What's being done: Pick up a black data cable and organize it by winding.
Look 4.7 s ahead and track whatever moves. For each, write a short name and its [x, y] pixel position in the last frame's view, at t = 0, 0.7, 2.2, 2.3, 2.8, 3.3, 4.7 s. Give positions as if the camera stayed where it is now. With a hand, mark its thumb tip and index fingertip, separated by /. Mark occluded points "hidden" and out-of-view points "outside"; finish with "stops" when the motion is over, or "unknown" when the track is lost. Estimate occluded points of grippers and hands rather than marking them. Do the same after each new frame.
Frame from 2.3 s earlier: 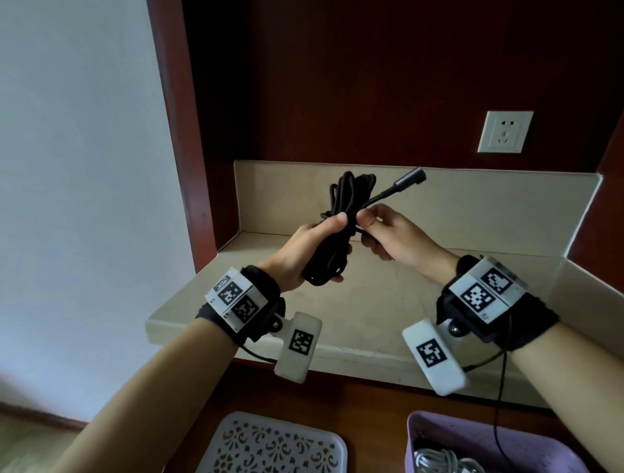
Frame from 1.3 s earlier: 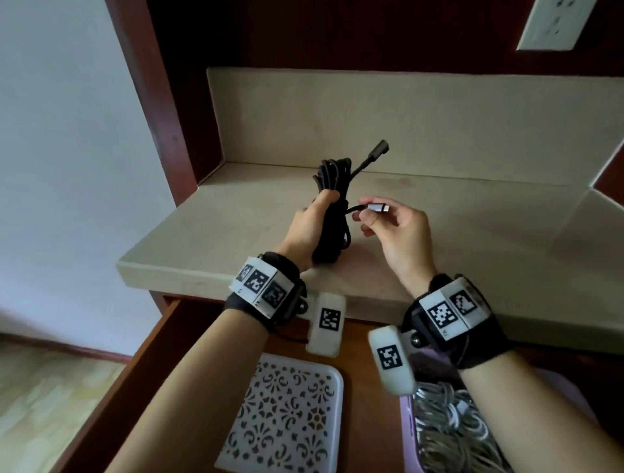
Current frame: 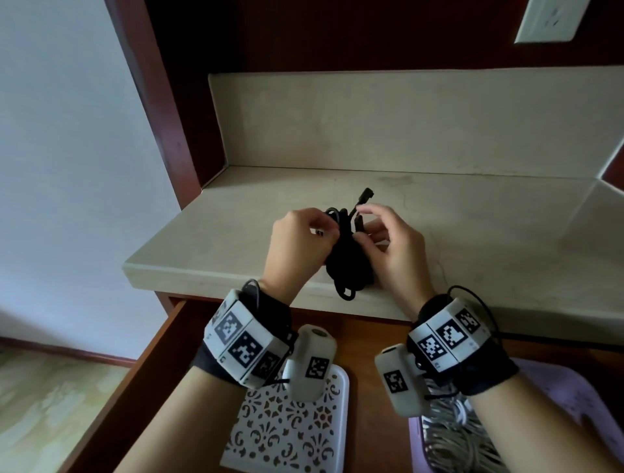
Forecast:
black coiled data cable: [348, 252] [351, 251] [326, 262] [330, 264] [322, 268] [329, 267] [324, 254]
left hand: [330, 226]/[339, 227] [331, 233]/[334, 232] [319, 232]/[328, 232] [323, 234]/[332, 233] [318, 233]/[316, 234] [320, 230]/[317, 234] [309, 237]/[305, 218]
right hand: [358, 230]/[355, 210] [354, 229]/[353, 229] [343, 239]/[349, 230] [346, 237]/[352, 230] [338, 238]/[334, 226] [341, 242]/[336, 230] [320, 238]/[326, 225]

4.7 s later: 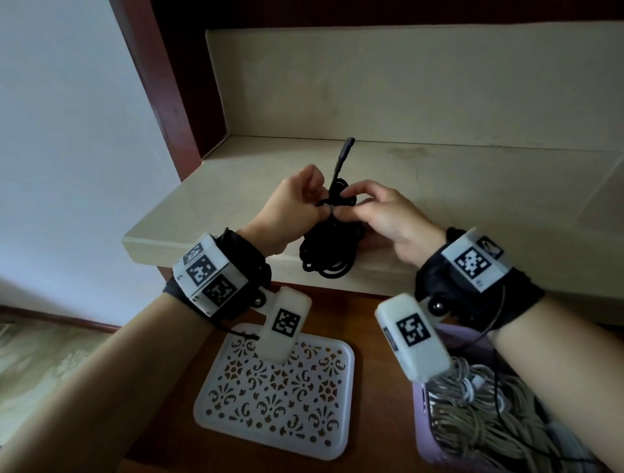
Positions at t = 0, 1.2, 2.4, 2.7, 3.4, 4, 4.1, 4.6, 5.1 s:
black coiled data cable: [333, 230] [333, 226] [346, 214] [321, 179] [420, 166] [594, 260] [618, 297] outside [571, 410]
left hand: [318, 212]/[314, 190] [325, 198]/[326, 198] [352, 225]/[321, 203] [301, 160]/[336, 172] [375, 144]/[396, 159] [527, 228]/[531, 237] [544, 253]/[543, 266] outside [603, 423]/[556, 399]
right hand: [329, 212]/[336, 199] [342, 210]/[346, 198] [368, 158]/[331, 137] [370, 138]/[364, 124] [453, 117]/[432, 175] [599, 202]/[568, 220] [620, 236]/[588, 254] outside [604, 384]/[581, 390]

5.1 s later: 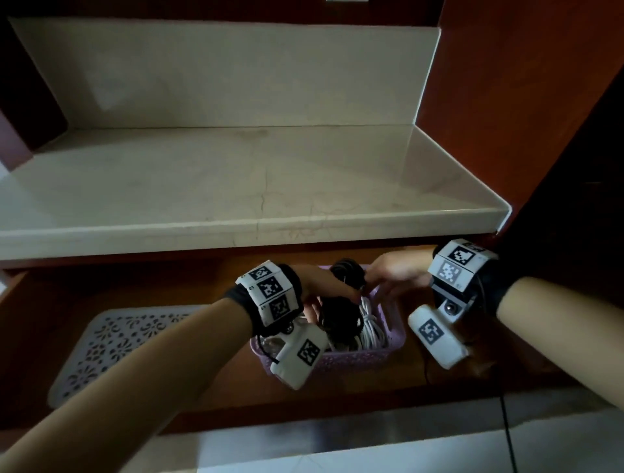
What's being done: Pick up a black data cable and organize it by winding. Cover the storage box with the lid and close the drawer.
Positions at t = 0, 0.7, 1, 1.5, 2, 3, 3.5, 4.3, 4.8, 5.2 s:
black coiled data cable: [342, 302] [343, 316] stops
white perforated lid: [129, 351] [129, 351] [129, 351] [129, 351] [129, 351] [129, 351] [140, 357] [112, 337] [133, 303] [249, 281]
left hand: [357, 304]/[346, 301] [348, 302]/[329, 307] [319, 296]/[322, 298] [305, 322]/[313, 307] [300, 345]/[301, 344] [124, 290]/[123, 299] unknown
right hand: [367, 281]/[362, 291] [363, 300]/[366, 306] [349, 287]/[358, 288] [340, 306]/[346, 285] [344, 320]/[342, 279] [181, 298]/[196, 299] [189, 323]/[211, 317] [200, 310]/[194, 310] [224, 274]/[228, 271] [343, 253]/[344, 250]

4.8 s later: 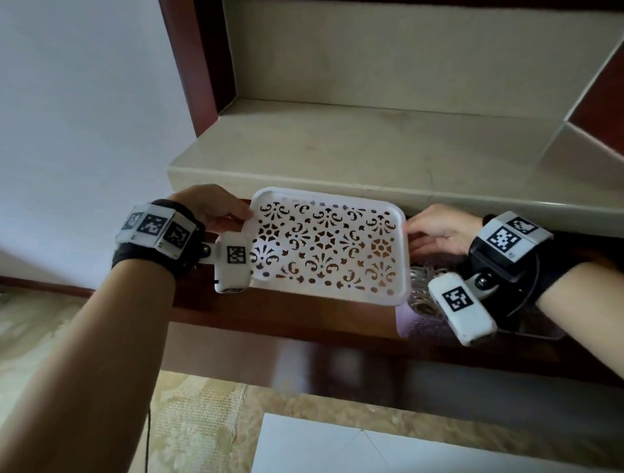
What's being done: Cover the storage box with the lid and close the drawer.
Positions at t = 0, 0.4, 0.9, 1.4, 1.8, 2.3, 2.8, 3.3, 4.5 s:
white perforated lid: [327, 245] [463, 242] [517, 283] [482, 282] [483, 285] [475, 279] [470, 273] [474, 272] [481, 274]
purple storage box: [468, 307] [468, 307] [468, 307] [468, 307] [474, 320] [471, 315] [469, 306] [474, 308] [474, 308]
left hand: [247, 218]/[252, 222] [355, 212]/[367, 206] [408, 281]/[416, 276] [401, 278]/[400, 277] [401, 282]/[398, 280] [397, 281]/[394, 277] [387, 272]/[385, 264] [399, 259]/[397, 246] [410, 296]/[413, 241]
right hand: [398, 236]/[396, 235] [537, 233]/[535, 230] [586, 275]/[573, 267] [540, 279]/[529, 272] [547, 299]/[530, 293] [532, 288]/[515, 282] [528, 284]/[513, 278] [522, 266]/[510, 248] [539, 312]/[496, 254]

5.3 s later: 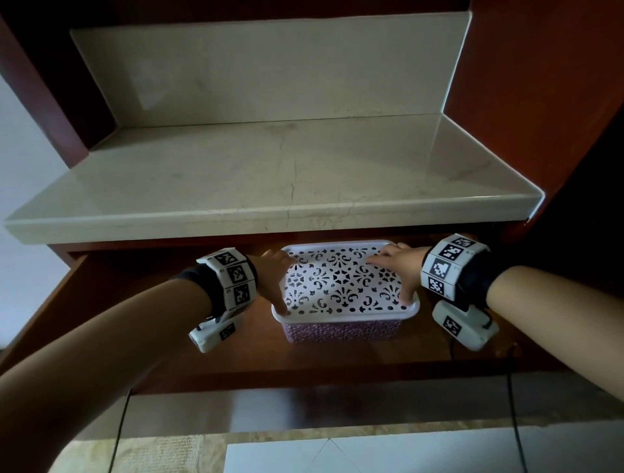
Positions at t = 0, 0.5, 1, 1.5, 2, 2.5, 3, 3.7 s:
wooden drawer: [283, 320] [283, 320] [283, 320] [283, 320] [283, 320] [283, 320] [289, 287] [295, 265]
left hand: [287, 312]/[296, 255] [294, 290]/[294, 256] [328, 140]/[331, 148] [380, 182]/[374, 194] [242, 458]/[262, 365] [265, 416]/[258, 335] [265, 337]/[267, 270] [272, 293]/[269, 234]
right hand: [402, 303]/[364, 257] [384, 265]/[372, 258] [401, 144]/[395, 155] [504, 209]/[491, 220] [428, 449]/[421, 358] [399, 438]/[413, 329] [377, 317]/[390, 260] [367, 282]/[379, 229]

